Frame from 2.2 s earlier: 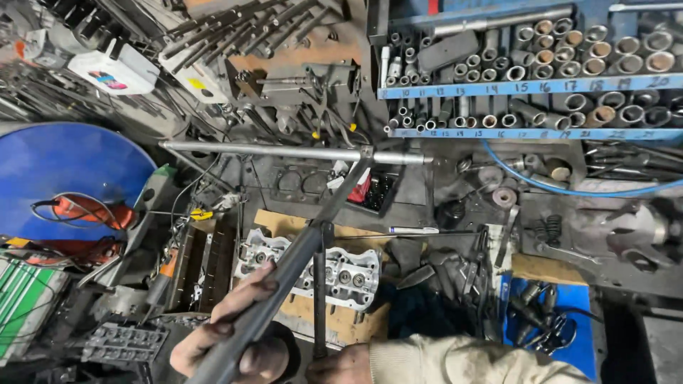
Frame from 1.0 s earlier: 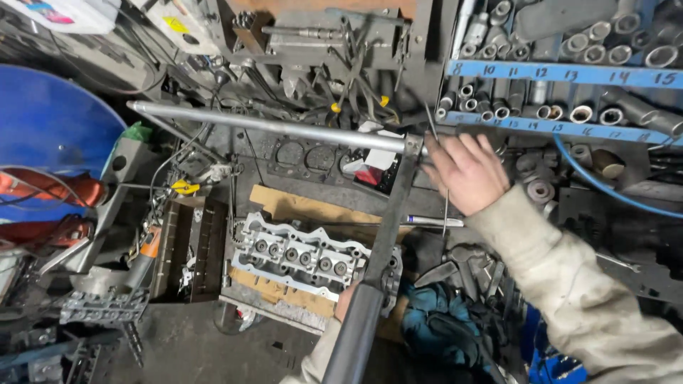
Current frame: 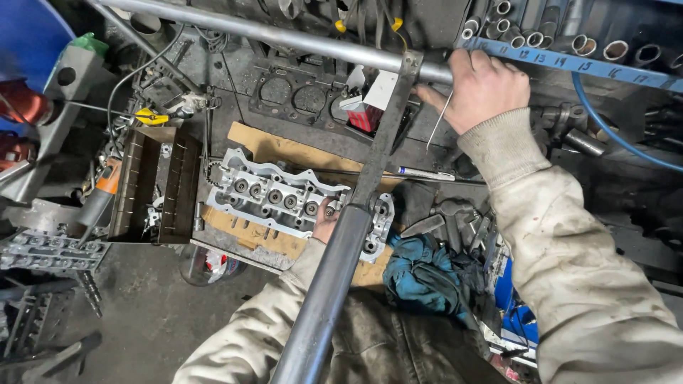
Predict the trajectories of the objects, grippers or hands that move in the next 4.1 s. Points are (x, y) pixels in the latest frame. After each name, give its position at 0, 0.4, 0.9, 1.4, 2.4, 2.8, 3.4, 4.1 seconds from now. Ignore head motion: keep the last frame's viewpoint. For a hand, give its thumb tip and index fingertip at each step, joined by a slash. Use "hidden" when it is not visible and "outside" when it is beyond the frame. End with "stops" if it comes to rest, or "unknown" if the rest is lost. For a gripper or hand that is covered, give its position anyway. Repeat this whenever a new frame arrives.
long steel valve spring compressor lever: (357, 210) (362, 199) (357, 217) (355, 208) (348, 181) stops
thin bent metal rod: (448, 98) (447, 108) (486, 201) (413, 167) (396, 172) (395, 174) (394, 175) (388, 191)
left hand: (350, 228)/(357, 214) (352, 227)/(355, 219) (362, 262)/(353, 238) unknown
right hand: (419, 91)/(463, 75) (421, 94)/(462, 79) (475, 197)/(460, 163) (395, 192)/(388, 193) (378, 200)/(371, 197) stops

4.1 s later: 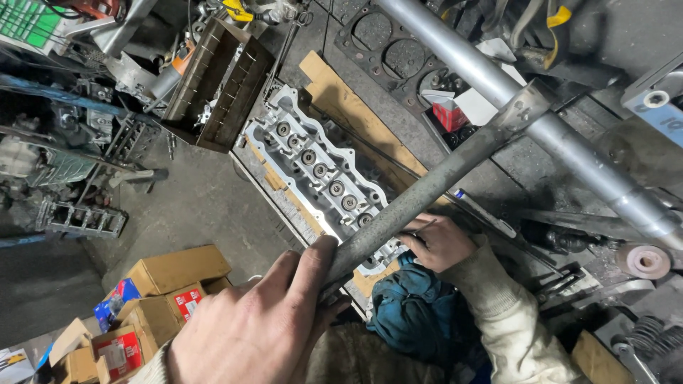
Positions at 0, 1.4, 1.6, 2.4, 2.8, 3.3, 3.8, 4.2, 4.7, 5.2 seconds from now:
long steel valve spring compressor lever: (354, 251) (350, 249) (351, 250) (350, 245) (356, 253) (356, 256) (357, 257) (361, 263) (357, 249) (358, 249)
thin bent metal rod: (416, 236) (419, 248) (425, 251) (421, 244) (416, 250) (423, 248) (426, 249) (437, 247) (422, 244) (429, 244)
left hand: (336, 307)/(325, 238) (336, 308)/(324, 234) (337, 310)/(324, 235) (326, 302)/(321, 231) (339, 308)/(332, 239) (314, 310)/(328, 238) (318, 312)/(325, 243) (319, 310)/(334, 246) (340, 306)/(335, 234) (339, 309)/(331, 234)

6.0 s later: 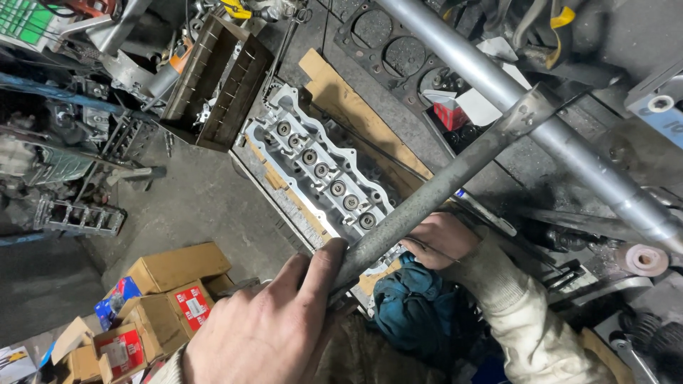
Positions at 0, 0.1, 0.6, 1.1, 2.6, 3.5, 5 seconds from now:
long steel valve spring compressor lever: (361, 254) (362, 257) (360, 261) (364, 259) (383, 242) (400, 242) (390, 248)
thin bent metal rod: (427, 246) (430, 250) (428, 249) (436, 247) (433, 251) (435, 249) (429, 227)
left hand: (335, 312)/(330, 237) (331, 315)/(331, 242) (342, 322)/(338, 246) (338, 320)/(338, 243) (338, 282)/(354, 217) (347, 289)/(359, 236) (357, 302)/(356, 251)
right hand: (401, 243)/(396, 238) (403, 245)/(400, 240) (403, 248)/(398, 239) (408, 244)/(405, 235) (404, 241)/(395, 237) (396, 246)/(389, 242) (385, 240)/(377, 228)

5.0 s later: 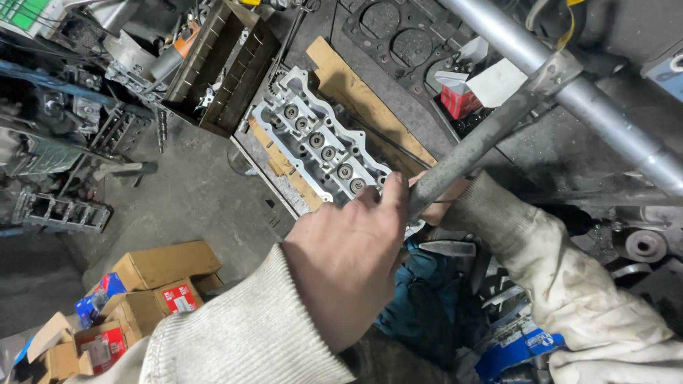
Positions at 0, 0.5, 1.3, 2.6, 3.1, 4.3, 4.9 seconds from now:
long steel valve spring compressor lever: (414, 199) (400, 192) (402, 198) stops
thin bent metal rod: (440, 202) (423, 213) (424, 213) (418, 218) (417, 220) hidden hidden
left hand: (379, 251)/(377, 204) (374, 239)/(371, 169) (381, 260)/(371, 177) (387, 260)/(376, 186) (384, 261)/(374, 189) stops
right hand: (394, 215)/(387, 203) (412, 217)/(407, 207) (411, 217)/(410, 208) (407, 222)/(406, 213) (406, 223)/(405, 216) (404, 216)/(401, 207) (399, 214)/(401, 202)

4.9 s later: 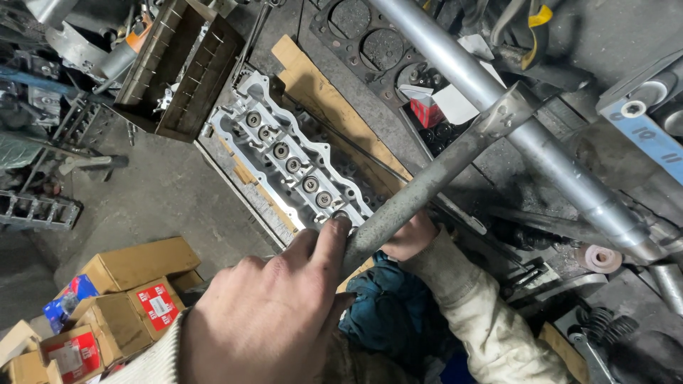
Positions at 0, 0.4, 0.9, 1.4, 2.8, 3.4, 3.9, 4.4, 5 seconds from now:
left hand: (339, 312)/(331, 232) (328, 310)/(327, 233) (329, 309)/(329, 227) (332, 311)/(329, 235) (324, 313)/(327, 230) (328, 315)/(330, 229) (327, 318)/(328, 226) (322, 311)/(327, 227) (316, 306)/(322, 218)

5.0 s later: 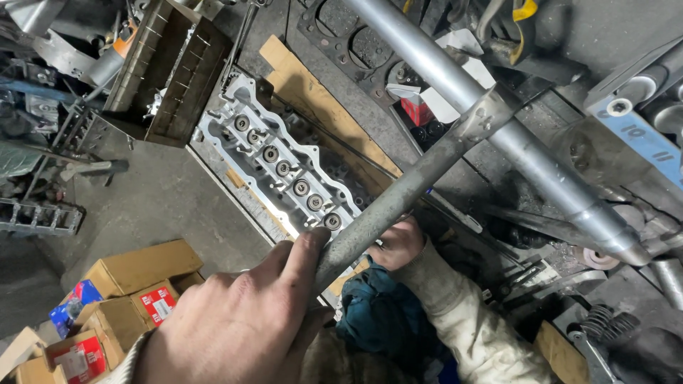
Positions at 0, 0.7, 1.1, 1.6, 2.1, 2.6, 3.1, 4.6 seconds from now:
long steel valve spring compressor lever: (339, 256) (342, 249) (349, 260) (353, 262) (361, 273) (367, 272) (314, 248) (343, 221)
thin bent metal rod: hidden hidden hidden (362, 228) (383, 232) (380, 236) (489, 318) hidden
left hand: (302, 319)/(305, 230) (301, 312)/(311, 224) (295, 300)/(322, 232) (298, 294)/(322, 235) (311, 301)/(335, 244) (311, 305)/(333, 249) (279, 289)/(293, 222) (264, 262)/(254, 221)
right hand: (361, 241)/(366, 232) (364, 236)/(357, 228) (368, 239)/(358, 231) (366, 244)/(355, 234) (362, 250)/(352, 240) (379, 247)/(365, 236) (434, 272)/(416, 251) (330, 281)/(377, 235)

